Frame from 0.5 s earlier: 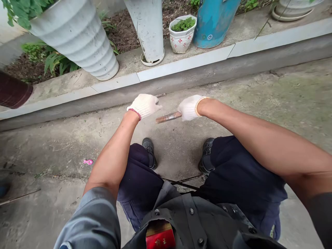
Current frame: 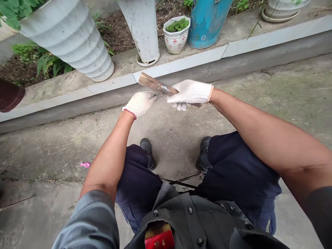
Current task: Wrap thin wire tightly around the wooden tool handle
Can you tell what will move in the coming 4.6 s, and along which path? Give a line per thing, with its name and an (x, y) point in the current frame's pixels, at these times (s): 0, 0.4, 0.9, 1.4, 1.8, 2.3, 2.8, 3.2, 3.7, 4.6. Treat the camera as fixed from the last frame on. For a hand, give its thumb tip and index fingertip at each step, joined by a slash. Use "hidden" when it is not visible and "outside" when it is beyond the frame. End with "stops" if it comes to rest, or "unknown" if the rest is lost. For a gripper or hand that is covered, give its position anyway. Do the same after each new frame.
thick wooden handle wrapped with wire: (166, 90) (173, 120) (171, 90) (175, 94) (178, 98) (184, 124) (184, 114) (182, 115) (187, 119) (179, 109)
thin metal wire: (160, 95) (161, 113) (164, 98) (170, 122) (172, 105) (175, 121) (172, 115) (174, 116) (178, 117) hidden
left hand: (157, 98)/(157, 103) (158, 104)/(154, 108) (162, 106)/(157, 112) (169, 121)/(162, 123) (168, 113)/(165, 116) (171, 121)/(165, 123) (166, 115)/(166, 117) (170, 121)/(165, 123) (166, 117)/(165, 119) unknown
right hand: (164, 104)/(170, 104) (181, 130)/(184, 124) (172, 103)/(178, 102) unknown

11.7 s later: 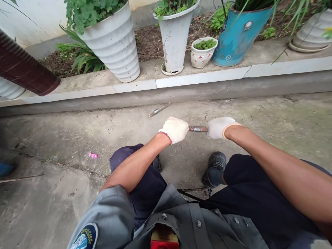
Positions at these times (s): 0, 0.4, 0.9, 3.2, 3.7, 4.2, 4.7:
thick wooden handle wrapped with wire: (198, 129) (194, 119) (198, 134) (199, 130) (207, 137) (216, 146) (224, 136)
thin metal wire: (190, 129) (188, 122) (189, 130) (175, 128) (201, 157) (208, 153) (208, 135)
left hand: (185, 130)/(180, 131) (184, 124)/(182, 127) (184, 129)/(179, 130) (186, 145)/(182, 146) (192, 162)/(186, 162) (206, 165)/(198, 164) (202, 136)/(197, 136)
right hand: (209, 135)/(213, 136) (193, 130)/(199, 131) (208, 137)/(212, 136) (205, 139)/(209, 139) unknown

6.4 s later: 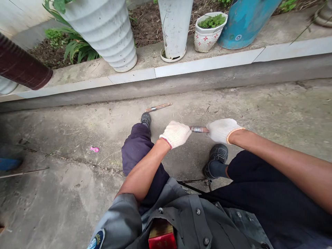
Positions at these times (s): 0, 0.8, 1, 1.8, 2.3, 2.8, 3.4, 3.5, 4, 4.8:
thick wooden handle wrapped with wire: (199, 129) (203, 145) (203, 147) (195, 140) (208, 110) (205, 160) (198, 90) (200, 88) (193, 143) (195, 143)
thin metal wire: (192, 129) (190, 136) (192, 139) (190, 140) (197, 120) (198, 146) (187, 95) (190, 96) (186, 132) (187, 130)
left hand: (191, 132)/(184, 133) (186, 126)/(182, 128) (187, 131)/(182, 133) (189, 140)/(182, 141) (190, 129)/(187, 131) (193, 138)/(188, 139) (181, 99)/(179, 105) (184, 103)/(182, 109) (182, 123)/(178, 126) (182, 119)/(176, 122)
right hand: (210, 134)/(212, 134) (216, 155)/(219, 152) (216, 152)/(218, 150) (207, 146)/(207, 146) (199, 122)/(206, 126) (222, 168)/(223, 167) (195, 103)/(200, 105) (193, 105)/(199, 105) (210, 146)/(211, 144) (209, 149)/(212, 146)

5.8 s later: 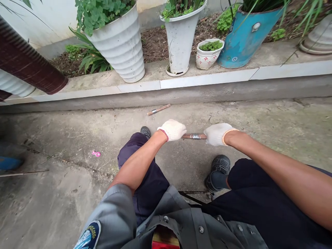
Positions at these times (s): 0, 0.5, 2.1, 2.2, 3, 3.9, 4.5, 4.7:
thick wooden handle wrapped with wire: (197, 136) (196, 120) (200, 146) (199, 148) (198, 137) (201, 151) (196, 120) (199, 128)
thin metal wire: (189, 133) (190, 123) (191, 139) (192, 140) (191, 139) (192, 141) (192, 128) (192, 129)
left hand: (185, 131)/(180, 135) (186, 125)/(184, 129) (185, 139)/(182, 140) (186, 138)/(183, 140) (191, 147)/(184, 146) (185, 134)/(181, 136) (190, 136)/(186, 139) (188, 132)/(186, 134)
right hand: (208, 143)/(211, 142) (195, 133)/(202, 134) (210, 156)/(212, 155) (211, 158)/(212, 157) (204, 148)/(206, 146) (211, 161)/(211, 159) (196, 130)/(203, 132) (200, 140)/(205, 140)

